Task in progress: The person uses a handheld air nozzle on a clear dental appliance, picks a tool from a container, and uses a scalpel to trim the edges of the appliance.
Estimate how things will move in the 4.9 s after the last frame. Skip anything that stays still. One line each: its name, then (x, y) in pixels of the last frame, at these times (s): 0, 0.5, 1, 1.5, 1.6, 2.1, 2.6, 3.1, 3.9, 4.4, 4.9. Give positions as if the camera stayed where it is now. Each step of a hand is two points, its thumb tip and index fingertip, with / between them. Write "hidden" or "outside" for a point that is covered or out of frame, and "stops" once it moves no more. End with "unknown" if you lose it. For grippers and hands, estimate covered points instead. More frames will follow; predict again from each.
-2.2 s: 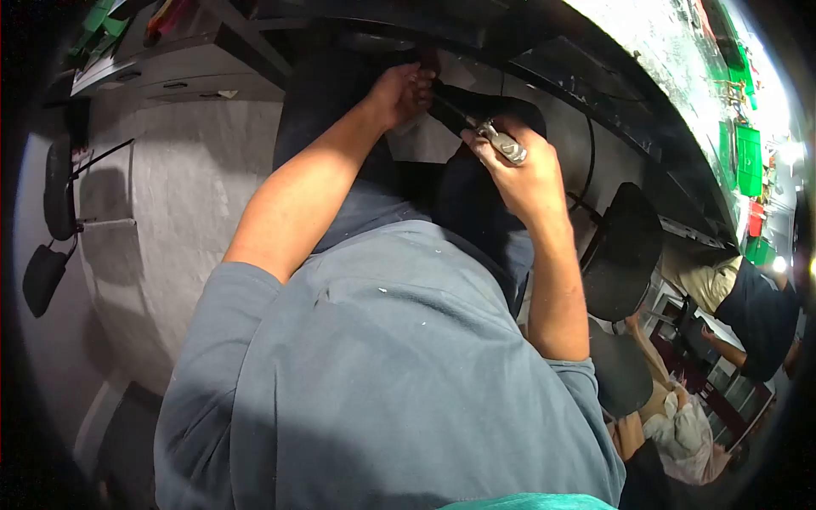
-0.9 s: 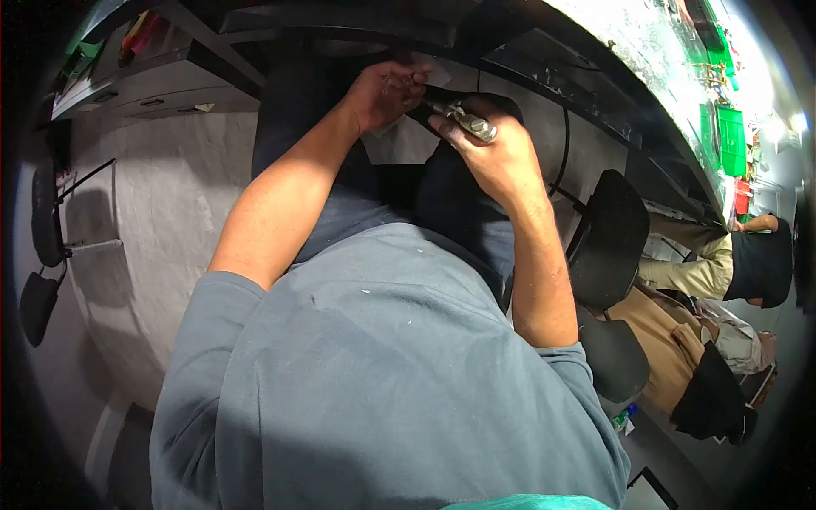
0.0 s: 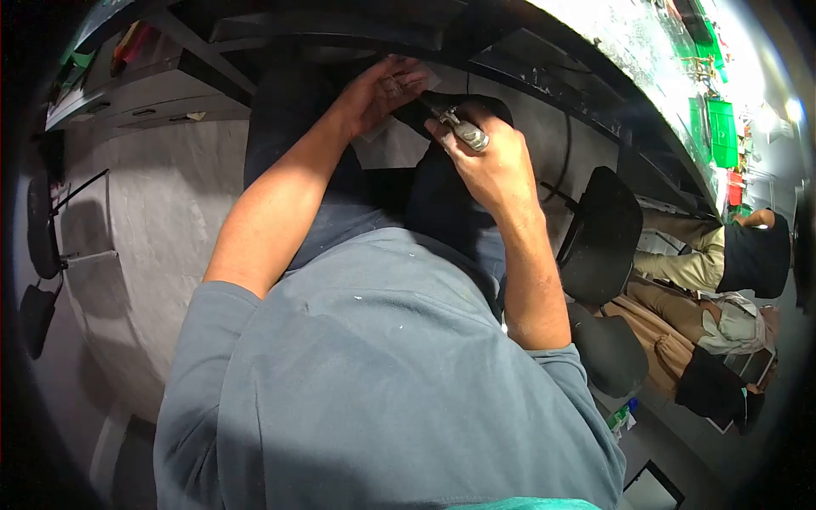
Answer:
metal air blow gun: (460, 127) (463, 133) (419, 169) (352, 184) (354, 180) (357, 178) (349, 194) (369, 206) (426, 208) (584, 238) (614, 238)
clear dental aligner: (390, 87) (387, 93) (301, 124) (251, 161) (252, 160) (258, 155) (258, 160) (253, 161) (253, 142) (237, 140) (251, 127)
left hand: (393, 53)/(415, 63) (398, 59)/(417, 64) (292, 86)/(328, 88) (241, 121)/(277, 118) (240, 122)/(275, 119) (244, 118)/(276, 117) (246, 119)/(263, 129) (237, 118)/(240, 137) (236, 136)/(244, 129) (219, 134)/(240, 115) (225, 125)/(261, 86)
right hand: (438, 132)/(453, 123) (443, 139)/(456, 126) (393, 172)/(403, 159) (328, 202)/(337, 178) (327, 201)/(338, 175) (333, 197)/(342, 173) (328, 217)/(334, 183) (352, 229)/(359, 198) (411, 229)/(423, 206) (562, 273)/(565, 243) (597, 264)/(597, 246)

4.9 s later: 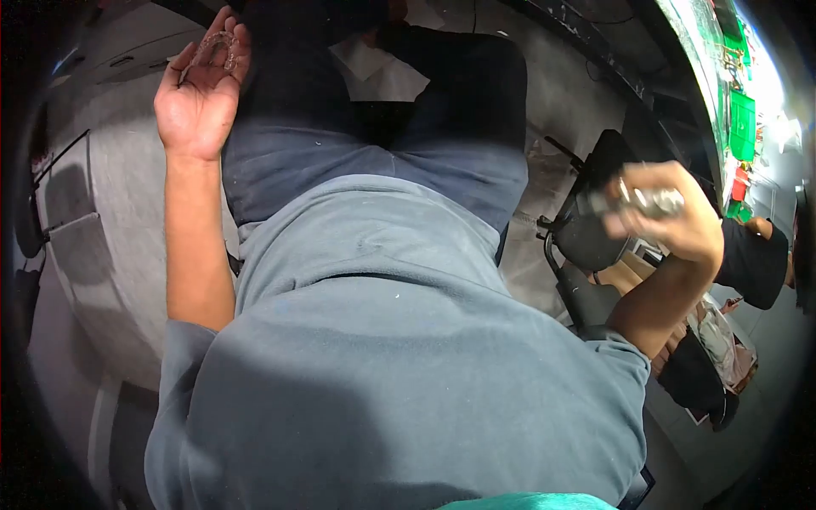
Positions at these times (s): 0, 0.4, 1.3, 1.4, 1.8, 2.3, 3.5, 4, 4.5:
metal air blow gun: (637, 201) (555, 191) (341, 134) (357, 150) (510, 176) (342, 143) (350, 119) (337, 125) (312, 138)
clear dental aligner: (217, 51) (202, 48) (176, 110) (173, 107) (176, 121) (209, 109) (223, 89) (218, 84) (220, 83)
left hand: (187, 52)/(231, 6) (173, 49)/(216, 16) (167, 78)/(182, 69) (153, 82)/(178, 64) (154, 110)/(177, 84) (202, 75)/(234, 59) (198, 68)/(217, 61) (203, 72)/(216, 67) unknown
right hand: (617, 228)/(615, 207) (532, 209)/(523, 164) (316, 151)/(322, 125) (331, 167)/(343, 143) (496, 191)/(499, 172) (310, 166)/(317, 132) (312, 150)/(322, 104) (295, 149)/(313, 106) (284, 171)/(292, 124)

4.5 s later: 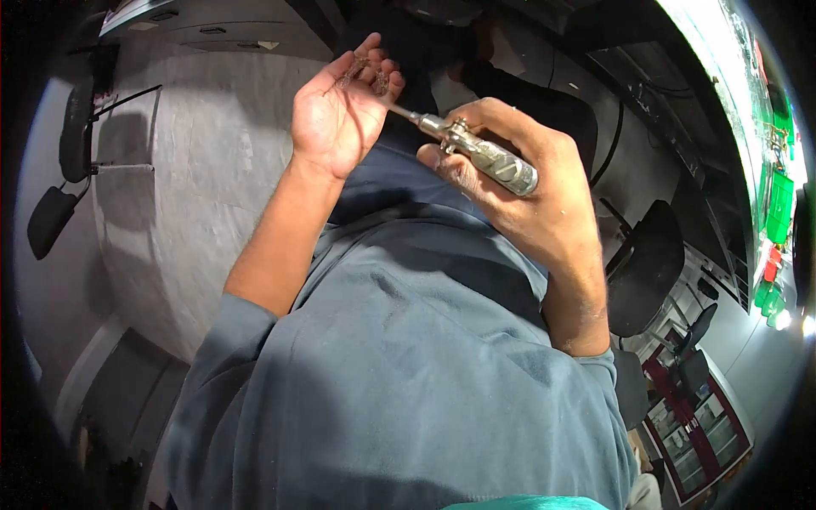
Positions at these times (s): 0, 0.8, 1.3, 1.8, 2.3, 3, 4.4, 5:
metal air blow gun: (472, 147) (492, 132) (498, 135) (494, 170) (507, 149) (505, 151) (502, 150) (509, 141)
clear dental aligner: (358, 71) (364, 71) (361, 70) (334, 89) (359, 72) (351, 91) (359, 97) (365, 95)
right hand: (441, 166)/(454, 129) (463, 140)/(476, 108) (470, 148)/(484, 114) (468, 185)/(479, 148) (483, 157)/(491, 128) (469, 173)/(481, 133) (463, 163)/(475, 131) (470, 153)/(484, 119)

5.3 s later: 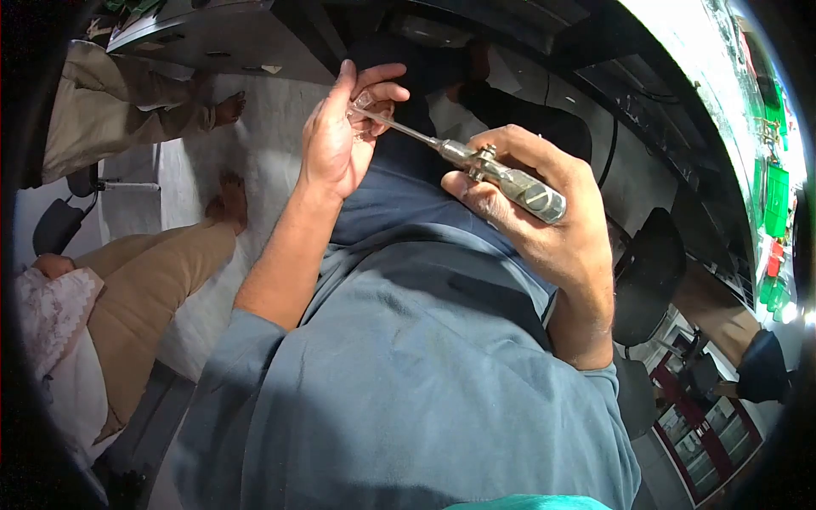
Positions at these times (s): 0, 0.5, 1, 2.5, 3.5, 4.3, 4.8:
metal air blow gun: (497, 172) (492, 170) (485, 190) (508, 168) (501, 160) (501, 169) (498, 171)
clear dental aligner: (361, 112) (359, 109) (358, 126) (219, 5) outside hidden hidden
clear dental aligner: hidden hidden hidden hidden hidden (339, 96) (352, 119)
left hand: (340, 60)/(398, 68) (344, 62)/(392, 65) (364, 74)/(409, 69) outside unknown
right hand: (461, 188)/(472, 157) (456, 188)/(469, 155) (453, 208)/(464, 173) (505, 163)/(514, 148) (494, 159)/(505, 148) (484, 180)/(491, 143) (475, 184)/(483, 147)

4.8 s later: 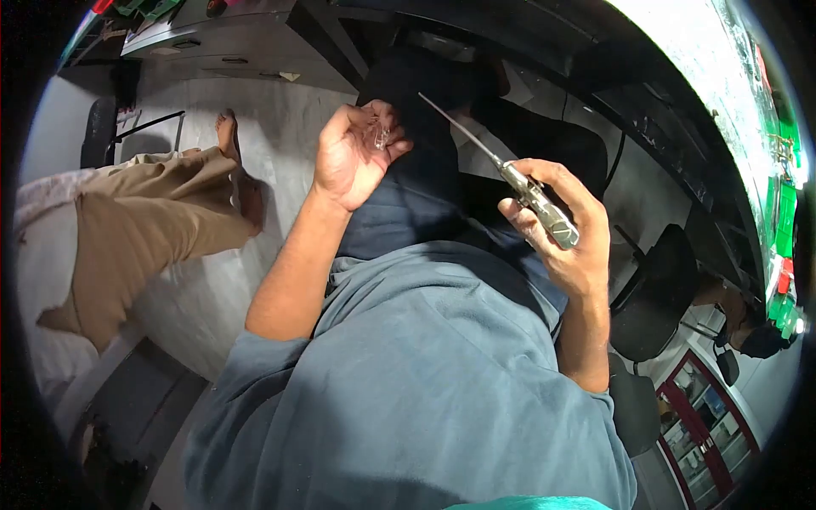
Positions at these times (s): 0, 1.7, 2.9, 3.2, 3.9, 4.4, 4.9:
metal air blow gun: (532, 196) hidden (526, 203) (522, 202) (518, 201) (505, 197) (504, 193)
clear dental aligner: (379, 133) (427, 132) (430, 133) (429, 133) (430, 131) (418, 131) (424, 132)
left hand: (363, 119)/(378, 116) (416, 95)/(449, 106) (419, 96)/(443, 102) (418, 98)/(442, 103) (421, 99)/(442, 98) (406, 98)/(431, 99) (410, 97)/(441, 104)

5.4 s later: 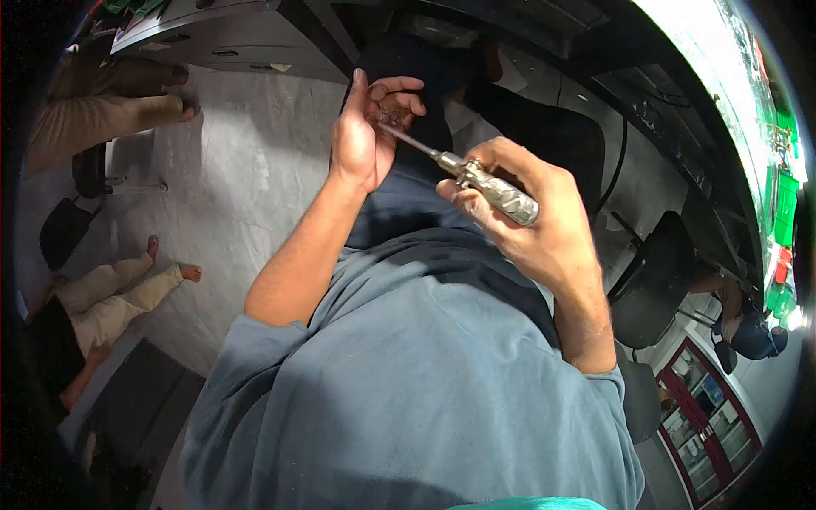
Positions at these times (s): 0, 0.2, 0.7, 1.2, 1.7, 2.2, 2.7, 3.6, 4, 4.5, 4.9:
metal air blow gun: (482, 181) (499, 196) (502, 194) (508, 191) (508, 196) (523, 195) (504, 198) (478, 186) (467, 177) (466, 176) (482, 189)
clear dental aligner: (385, 116) (380, 119) (370, 122) (362, 120) (357, 113) (365, 111) (369, 118) (374, 100) (370, 101) (373, 101) (357, 113)
left hand: (360, 69)/(418, 81) (346, 71)/(410, 83) (343, 78)/(409, 89) (326, 78)/(393, 68) (334, 70)/(388, 73) (356, 86)/(401, 71) (368, 96)/(392, 88) (347, 64)/(385, 97) (351, 65)/(385, 98) (358, 67)/(388, 92) (325, 68)/(380, 102)
right hand: (462, 191)/(476, 163) (468, 209)/(482, 177) (485, 204)/(487, 176) (478, 203)/(491, 177) (480, 208)/(492, 172) (492, 207)/(503, 168) (476, 210)/(489, 176) (462, 193)/(469, 159) (444, 190)/(458, 157) (446, 187)/(458, 150) (450, 206)/(465, 166)

